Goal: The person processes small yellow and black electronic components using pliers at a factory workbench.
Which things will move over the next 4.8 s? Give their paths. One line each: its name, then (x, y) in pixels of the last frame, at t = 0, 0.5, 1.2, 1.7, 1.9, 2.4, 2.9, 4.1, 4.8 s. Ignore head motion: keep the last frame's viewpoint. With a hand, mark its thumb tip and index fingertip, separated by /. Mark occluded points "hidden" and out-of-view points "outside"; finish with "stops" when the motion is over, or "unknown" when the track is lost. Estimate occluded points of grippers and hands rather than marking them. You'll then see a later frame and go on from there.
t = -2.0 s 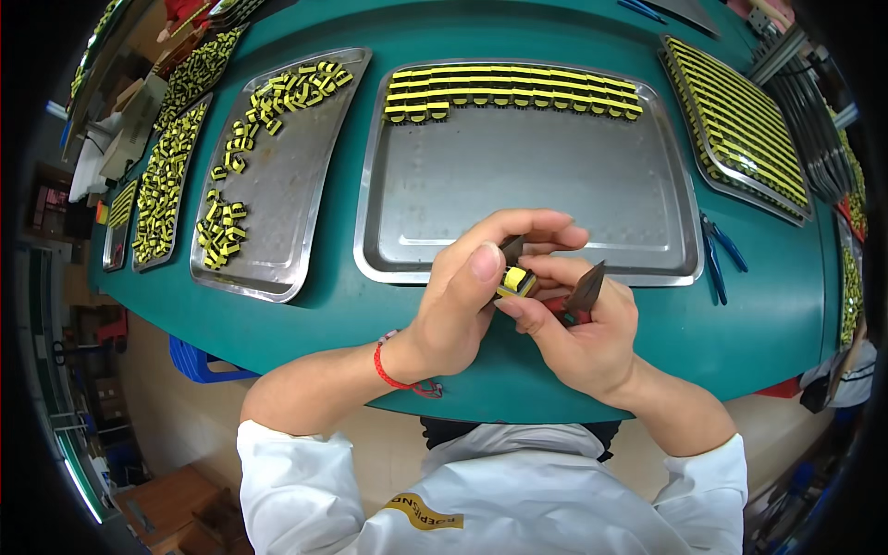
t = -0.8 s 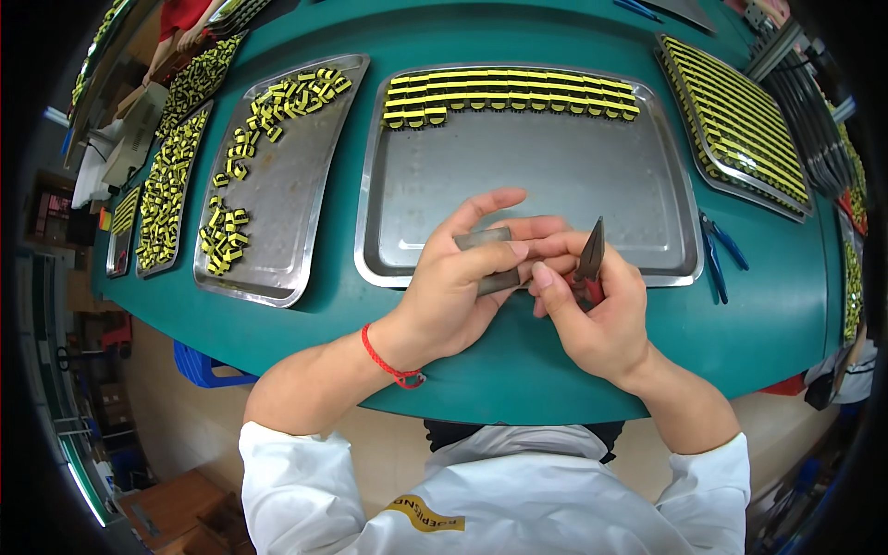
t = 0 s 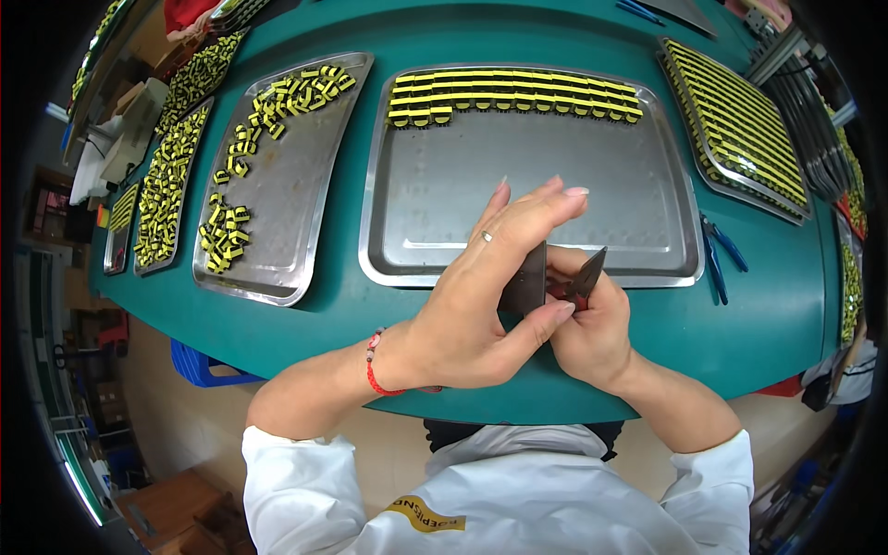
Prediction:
red-handled needle-nose pliers: (580, 289) (580, 290) (617, 266) (497, 121) (482, 103) (510, 144) (523, 314) (572, 310) (571, 303)
small square metal plate: (527, 279) (505, 276) hidden hidden hidden hidden hidden (501, 276) (492, 278)
yellow and black component: (513, 277) (517, 271) (548, 254) (485, 135) (477, 114) (462, 115) stops
left hand: (551, 305)/(571, 194) (540, 282)/(568, 205) (429, 138)/(464, 128) (371, 118)/(363, 134) (379, 125)/(362, 138) (362, 129)/(353, 135) (254, 206)/(250, 200) (558, 252)/(562, 218) (552, 250)/(558, 219)
right hand: (536, 294)/(529, 255) (523, 301)/(528, 267) (554, 269)/(562, 235) (486, 144)/(508, 135) (478, 124)/(498, 111) (486, 162)/(504, 162) (506, 333)/(502, 309) (590, 369)/(555, 350) (595, 367)/(564, 356)

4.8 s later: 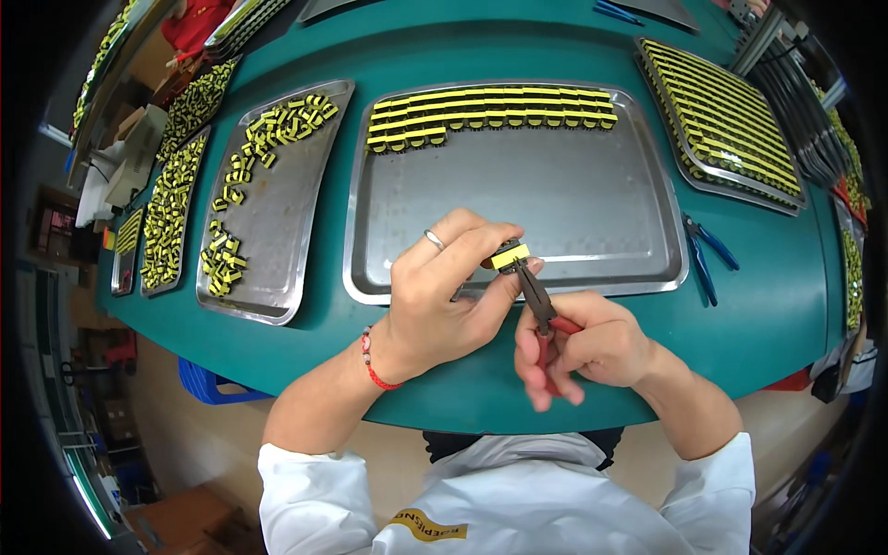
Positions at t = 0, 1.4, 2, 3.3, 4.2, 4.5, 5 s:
red-handled needle-nose pliers: (542, 314) (568, 302) (564, 305) (575, 284) (593, 245) (569, 239) (472, 120)
small square metal plate: (461, 293) (479, 277) (508, 265) (523, 290) hidden hidden hidden
yellow and black component: (509, 257) (513, 293) (515, 292) hidden (544, 267) (516, 254) (467, 133)
left hand: (520, 263)/(521, 233) (403, 220)/(534, 202) (477, 259)/(558, 229) (561, 331)/(552, 185) (289, 114)/(290, 96) (297, 156)/(290, 144) (284, 160)/(281, 155)
right hand: (570, 376)/(537, 366) (512, 316)/(522, 271) (510, 316)/(525, 270) (532, 306)/(523, 272) (555, 268)/(558, 238) (528, 267)/(529, 237) (476, 139)/(489, 130)

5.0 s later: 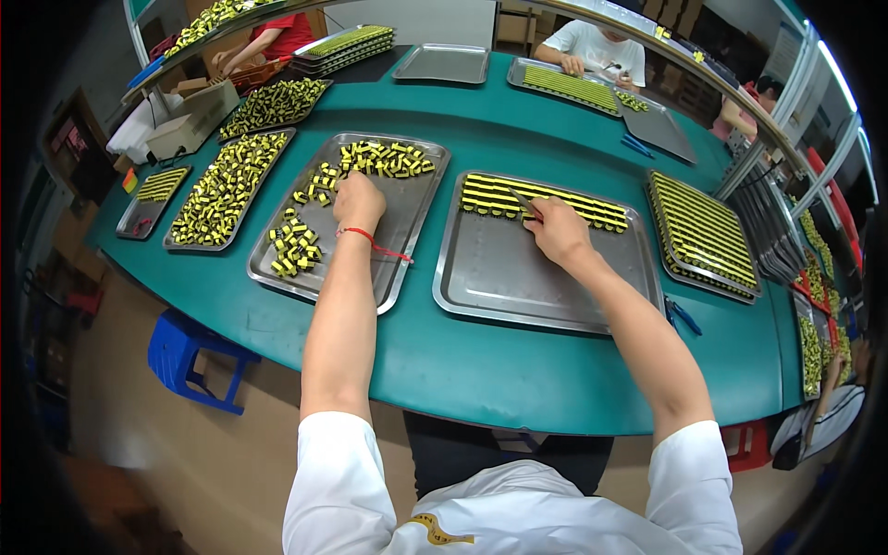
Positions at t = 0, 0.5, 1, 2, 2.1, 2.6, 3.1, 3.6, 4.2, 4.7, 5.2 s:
red-handled needle-nose pliers: (529, 208) (571, 231) (601, 316) (579, 333) (578, 334) (604, 319) (594, 339) (578, 338) (577, 337) (623, 319) (599, 327)
small square metal plate: hidden hidden (534, 268) (545, 304) (545, 302) (555, 304) (538, 291) (542, 314) (543, 305) (552, 298) (565, 298)
yellow and black component: hidden hidden (558, 259) (572, 291) (572, 290) (581, 304) (568, 278) (575, 291) (573, 288) (594, 299) (566, 315)
left hand: (365, 191)/(360, 185) (396, 161)/(385, 161) (569, 270)/(566, 258) (569, 301)/(580, 277) (570, 301)/(579, 277) (592, 311)/(583, 306) (574, 291)/(575, 268) (560, 299)/(587, 271) (571, 300)/(582, 274) (545, 252)/(581, 282) (559, 265)/(593, 279)
right hand: (529, 223)/(538, 218) (556, 252)/(556, 239) (600, 357)/(584, 330) (591, 377)/(571, 358) (586, 372)/(564, 355) (570, 323)/(598, 297) (599, 374)/(582, 353) (591, 374)/(561, 358) (580, 369)/(565, 357) (583, 314)/(605, 291) (564, 328)/(575, 303)

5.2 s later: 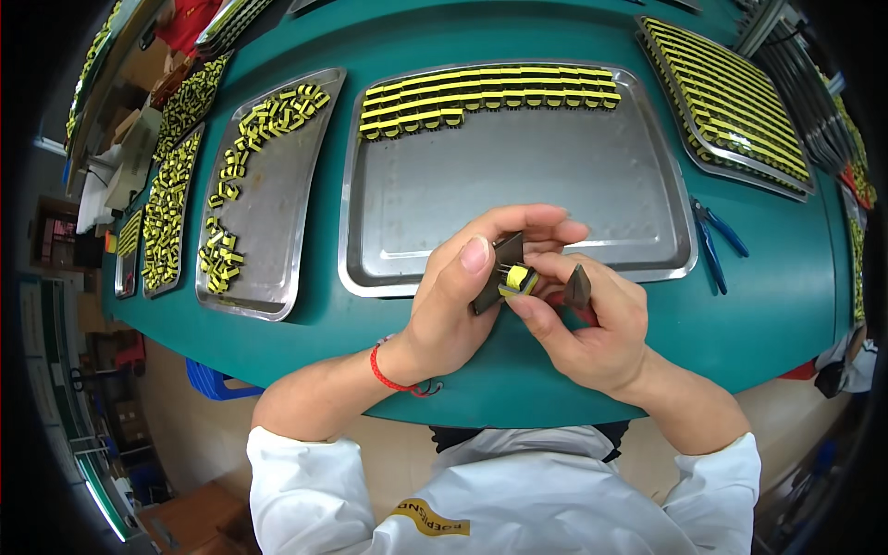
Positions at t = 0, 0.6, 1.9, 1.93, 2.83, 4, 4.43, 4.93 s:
red-handled needle-nose pliers: (579, 294) (576, 293) (581, 261) (581, 261) (578, 265) (555, 254) (549, 260) (525, 266)
small square metal plate: (497, 272) (513, 251) (491, 258) (491, 258) (484, 257) (499, 274) (498, 277) (498, 285)
yellow and black component: (519, 280) (521, 282) (487, 245) (487, 245) (490, 256) (508, 262) (507, 262) (496, 266)
left hand: (459, 231)/(559, 214) (497, 238)/(559, 216) (496, 211)/(501, 189) (497, 211)/(501, 189) (500, 217)/(497, 188) (491, 221)/(533, 221) stops
right hand: (519, 301)/(532, 259) (513, 307)/(532, 272) (540, 272)/(541, 251) (541, 272)/(541, 250) (536, 277)/(534, 249) (523, 275)/(528, 248) (524, 275)/(522, 245) (530, 268)/(518, 246)

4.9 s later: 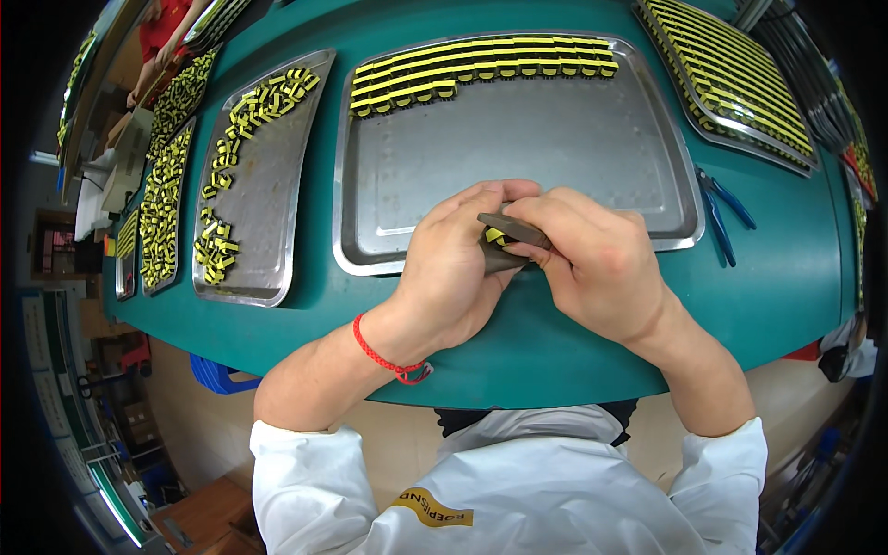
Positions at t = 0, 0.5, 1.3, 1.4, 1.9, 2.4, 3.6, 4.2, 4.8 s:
red-handled needle-nose pliers: (527, 234) (543, 220) (604, 220) (612, 217) hidden hidden hidden (623, 358) (668, 254)
small square metal plate: (499, 257) (494, 243) (486, 231) (485, 228) (490, 255) (505, 274) hidden hidden (544, 249)
yellow and black component: (497, 236) (504, 222) (486, 223) (485, 220) (490, 263) (506, 283) hidden hidden (570, 294)
left hand: (493, 186)/(534, 193) (495, 177)/(529, 180) (499, 189)/(496, 154) (498, 189)/(493, 151) (529, 244)/(536, 144) (528, 243)/(575, 189) unknown
right hand: (533, 237)/(520, 214) (527, 231)/(521, 198) (565, 243)/(564, 214) (569, 252)/(570, 227) unknown

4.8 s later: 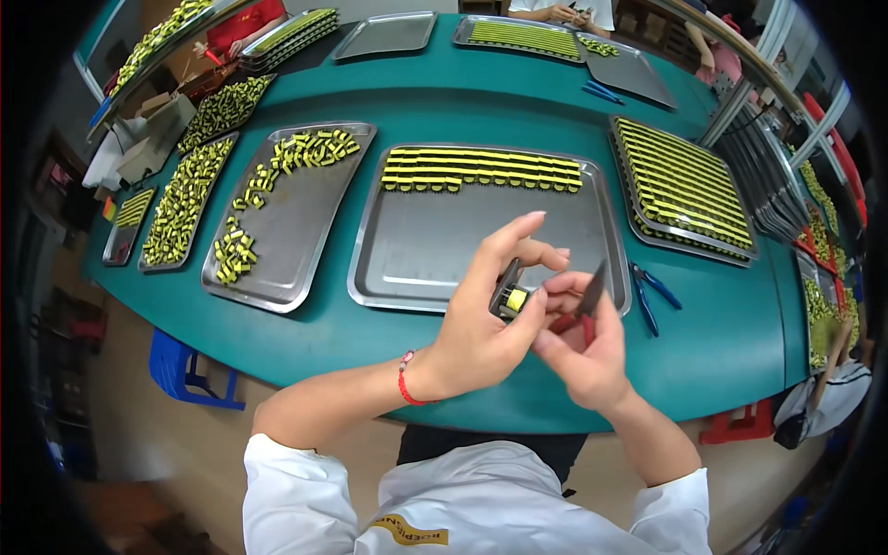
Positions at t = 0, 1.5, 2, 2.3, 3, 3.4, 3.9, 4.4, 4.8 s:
red-handled needle-nose pliers: (587, 305) (563, 290) (576, 226) (514, 199) (524, 215) (517, 277) (455, 336) (505, 335) (527, 319)
small square metal plate: (504, 287) hidden hidden hidden hidden hidden hidden (453, 235) (437, 234)
yellow and black component: (515, 300) hidden (538, 239) (499, 205) (472, 183) stops
yellow and black component: hidden hidden hidden hidden hidden hidden hidden (481, 208) (461, 227)
left hand: (538, 298)/(534, 214) (527, 265)/(538, 242) (318, 118)/(306, 124) (319, 145)/(306, 144) (311, 160)/(310, 150) (327, 174)/(323, 165) (327, 147)/(325, 148) (471, 189)/(492, 200) (467, 222)/(479, 219)
right hand: (539, 337)/(551, 286) (514, 306)/(531, 282) (536, 258)/(543, 229) (497, 216)/(507, 203) (507, 225)/(508, 211) (503, 297)/(498, 285) (485, 356)/(448, 321) (501, 348)/(472, 321) (527, 342)/(494, 311)

